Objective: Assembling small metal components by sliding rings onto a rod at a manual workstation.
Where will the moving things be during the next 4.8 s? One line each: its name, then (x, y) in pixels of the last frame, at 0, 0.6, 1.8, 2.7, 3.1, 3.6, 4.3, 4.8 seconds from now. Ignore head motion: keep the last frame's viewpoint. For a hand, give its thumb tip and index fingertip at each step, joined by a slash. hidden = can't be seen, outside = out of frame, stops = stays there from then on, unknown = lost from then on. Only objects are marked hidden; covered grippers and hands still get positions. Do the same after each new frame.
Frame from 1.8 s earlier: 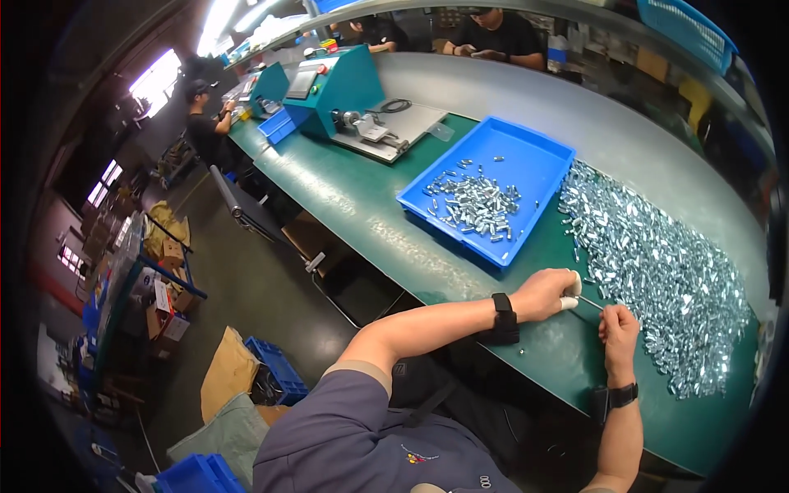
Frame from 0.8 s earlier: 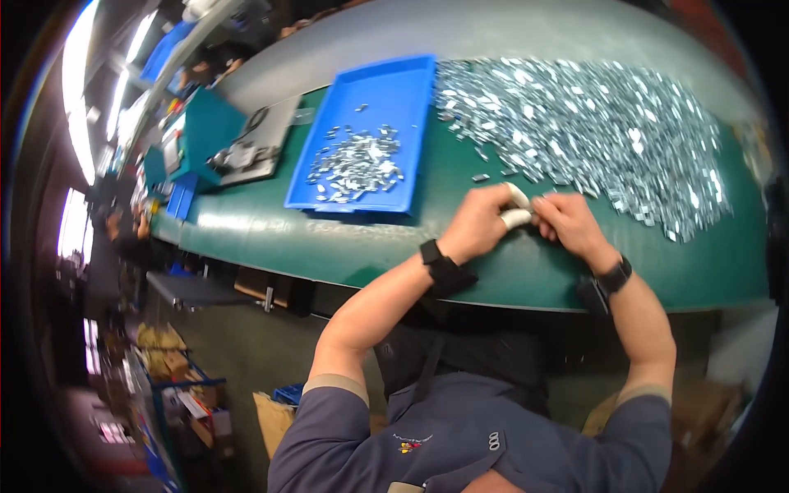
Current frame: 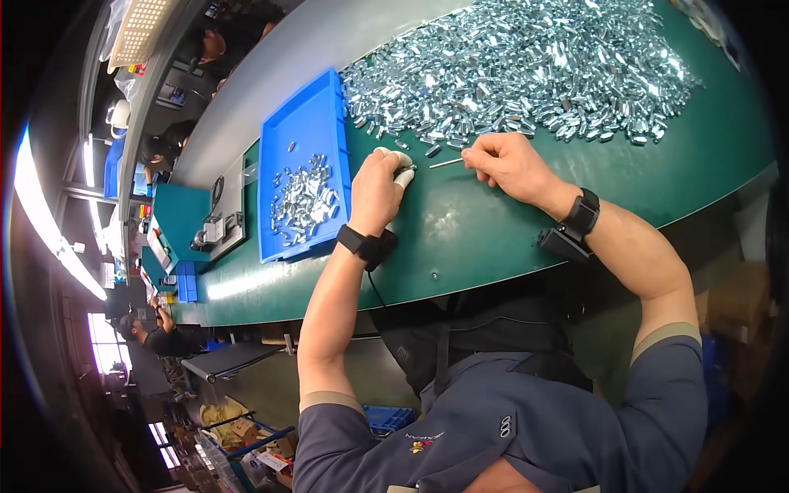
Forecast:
thin metal rod: (450, 161) (458, 167) (473, 166) (464, 169) (448, 173) (445, 182) (448, 176) (454, 180)
small silver metal sleeve: hidden hidden hidden hidden hidden (401, 167) (426, 182) (440, 186)
left hand: (412, 175)/(404, 165) (430, 182)/(425, 174) (456, 185)/(448, 180) (433, 192)/(427, 189) (360, 170)/(350, 155) (413, 171)/(406, 161) (430, 189)/(425, 179) (443, 191)/(439, 180)
right hand: (466, 153)/(473, 171) (474, 159)/(479, 168) (479, 156)/(490, 168) (477, 160)/(488, 170) (461, 162)/(474, 171) (461, 171)/(469, 181) (463, 169)/(471, 175) (460, 170)/(477, 183)

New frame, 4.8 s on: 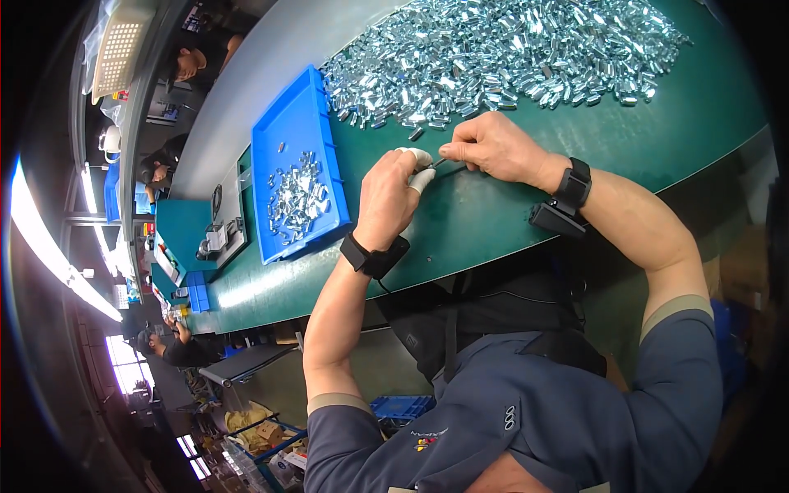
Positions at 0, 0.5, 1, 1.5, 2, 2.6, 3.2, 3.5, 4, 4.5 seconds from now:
thin metal rod: (439, 161) (440, 160) (431, 155) (433, 126) (442, 131) (448, 160) (449, 157) stops
small silver metal sleeve: (425, 169) (428, 169) (406, 171) hidden hidden hidden hidden hidden hidden hidden
small silver metal sleeve: (415, 134) (415, 134) (415, 134) (415, 134) (418, 143) (420, 170) (419, 165) stops
left hand: (429, 174)/(424, 163) (435, 175)/(428, 166) (412, 178)/(406, 168) (394, 152)/(383, 138) (423, 151)/(416, 144) (429, 171)/(423, 165) (422, 161)/(422, 159) stops
right hand: (443, 151)/(464, 162) (445, 147)/(459, 162) (443, 145)/(454, 159) (449, 110)/(457, 132) (456, 119)/(465, 136) (452, 156)/(462, 171) (452, 156)/(454, 162) (450, 152)/(452, 155) stops

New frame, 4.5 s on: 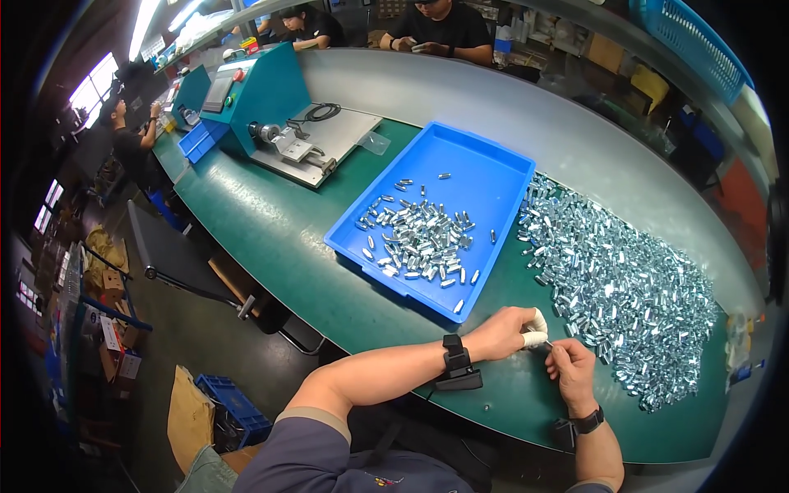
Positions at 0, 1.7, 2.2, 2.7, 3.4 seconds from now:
right hand: (556, 346)/(550, 348) (557, 346)/(549, 352) (552, 349)/(547, 350) (553, 348)/(548, 350) (564, 336)/(559, 335)

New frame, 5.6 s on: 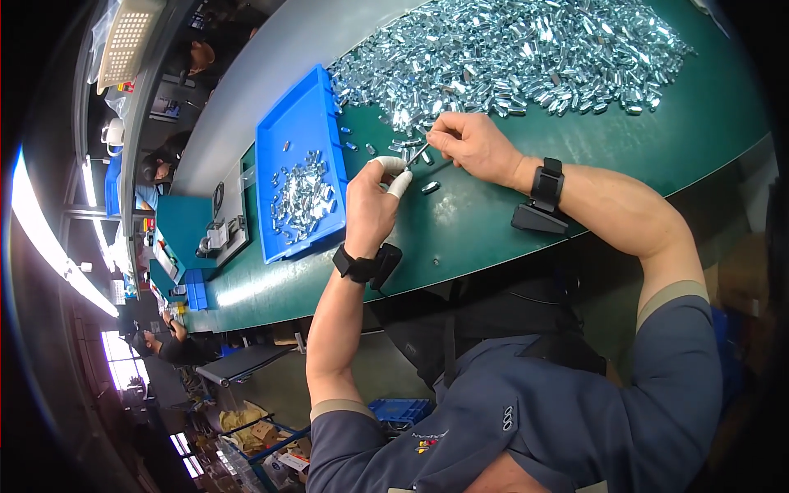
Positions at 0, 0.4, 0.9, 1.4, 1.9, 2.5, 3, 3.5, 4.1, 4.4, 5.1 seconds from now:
thin metal rod: (420, 150) (420, 165) (417, 167) (418, 156) (415, 158) (414, 153) (418, 159) (421, 170) (417, 151) stops
small silver metal sleeve: (351, 145) (351, 145) (351, 145) (351, 145) (353, 150) (386, 168) (399, 171) (409, 177) hidden hidden hidden
small silver metal sleeve: (370, 149) (370, 149) (370, 149) (370, 149) (370, 149) (370, 149) (370, 149) (370, 149) (370, 149) (377, 153) (394, 163)
left hand: (409, 177)/(402, 169) (419, 175)/(412, 166) (419, 184)/(413, 174) (309, 162)/(303, 148) (347, 155)/(349, 148) (388, 174)/(379, 166) (403, 176)/(396, 166) (416, 183)/(410, 172) (312, 184)/(302, 172) (372, 154)/(364, 145) (395, 169)/(398, 158)
right hand: (430, 136)/(439, 148) (425, 153)/(440, 167) (421, 163)/(440, 182) (427, 138)/(440, 162) (426, 140)/(439, 163) (427, 137)/(438, 157) (429, 147)/(440, 162) (426, 161)/(439, 176) (428, 137)/(440, 160) stops

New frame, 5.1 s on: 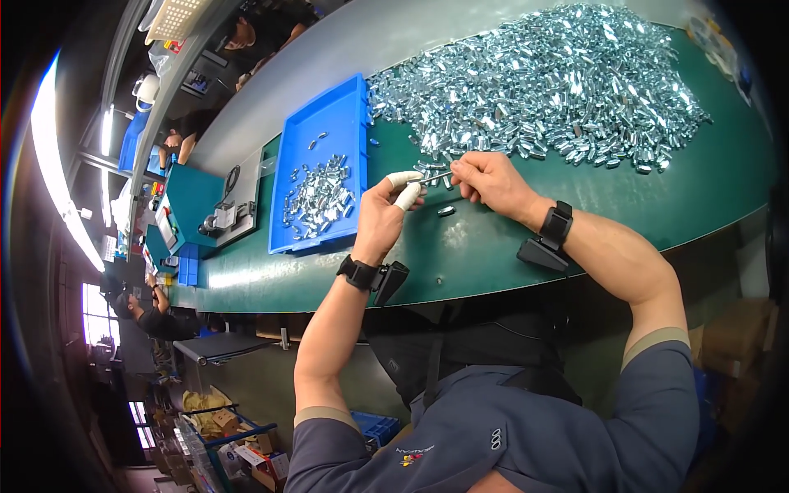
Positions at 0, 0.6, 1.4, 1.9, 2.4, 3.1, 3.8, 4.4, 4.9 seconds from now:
thin metal rod: (439, 176) (440, 183) (447, 156) (453, 164) (443, 171) (445, 181) (445, 168) stops
small silver metal sleeve: (446, 211) (446, 211) (446, 211) (454, 200) (415, 178) (436, 184) hidden hidden hidden
small silver metal sleeve: (374, 142) (374, 142) (374, 142) (374, 142) (374, 142) (374, 142) (374, 142) (409, 143) (425, 175)
left hand: (417, 187)/(421, 178) (428, 192)/(432, 181) (336, 180)/(330, 167) (451, 206)/(453, 193) (411, 170)/(410, 168) (437, 187)/(436, 181) (367, 151)/(368, 134) (406, 155)/(408, 147) (421, 179)/(420, 172)
right hand: (453, 164)/(457, 185) (451, 171)/(460, 197) (463, 146)/(463, 175) (469, 154)/(469, 177) (459, 158)/(460, 180) (449, 173)/(456, 197) (458, 153)/(460, 181) stops

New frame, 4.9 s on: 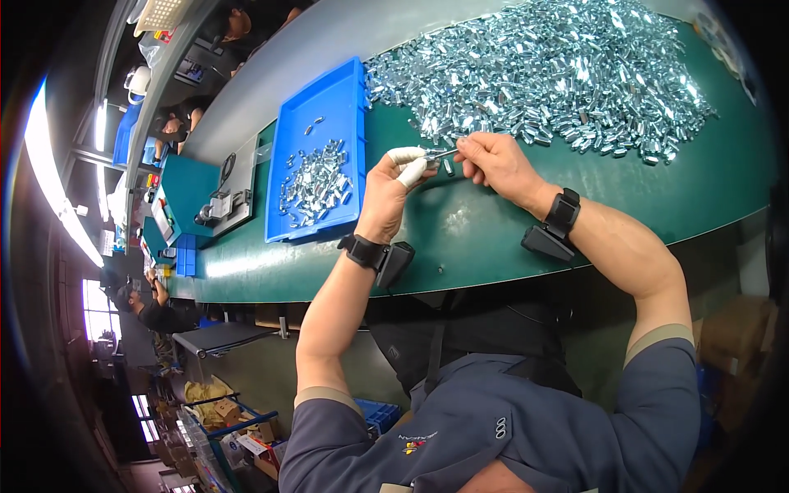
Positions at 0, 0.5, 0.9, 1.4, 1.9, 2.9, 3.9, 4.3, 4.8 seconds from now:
thin metal rod: (446, 153) (446, 156) (459, 166) (460, 160) (460, 156) (472, 150) (450, 155) (449, 161) (451, 170)
small silver metal sleeve: (428, 158) (436, 156) (442, 172) (445, 167) (444, 163) hidden hidden hidden hidden
small silver metal sleeve: hidden hidden hidden hidden hidden hidden (415, 158) (429, 170) (444, 174)
left hand: (423, 163)/(422, 155) (434, 158)/(436, 152) (444, 170)/(446, 165) (446, 165)/(448, 160) (448, 163)/(449, 156) (411, 173)/(406, 163) (414, 163)/(414, 151) (433, 180)/(431, 170) (445, 182)/(443, 170)
right hand: (461, 141)/(459, 164) (451, 149)/(456, 172) (463, 159)/(470, 175) (468, 154)/(472, 160) (468, 151)/(473, 159) (483, 128)/(491, 154) (463, 138)/(472, 161) (460, 148)/(468, 163) (455, 162)/(470, 174)

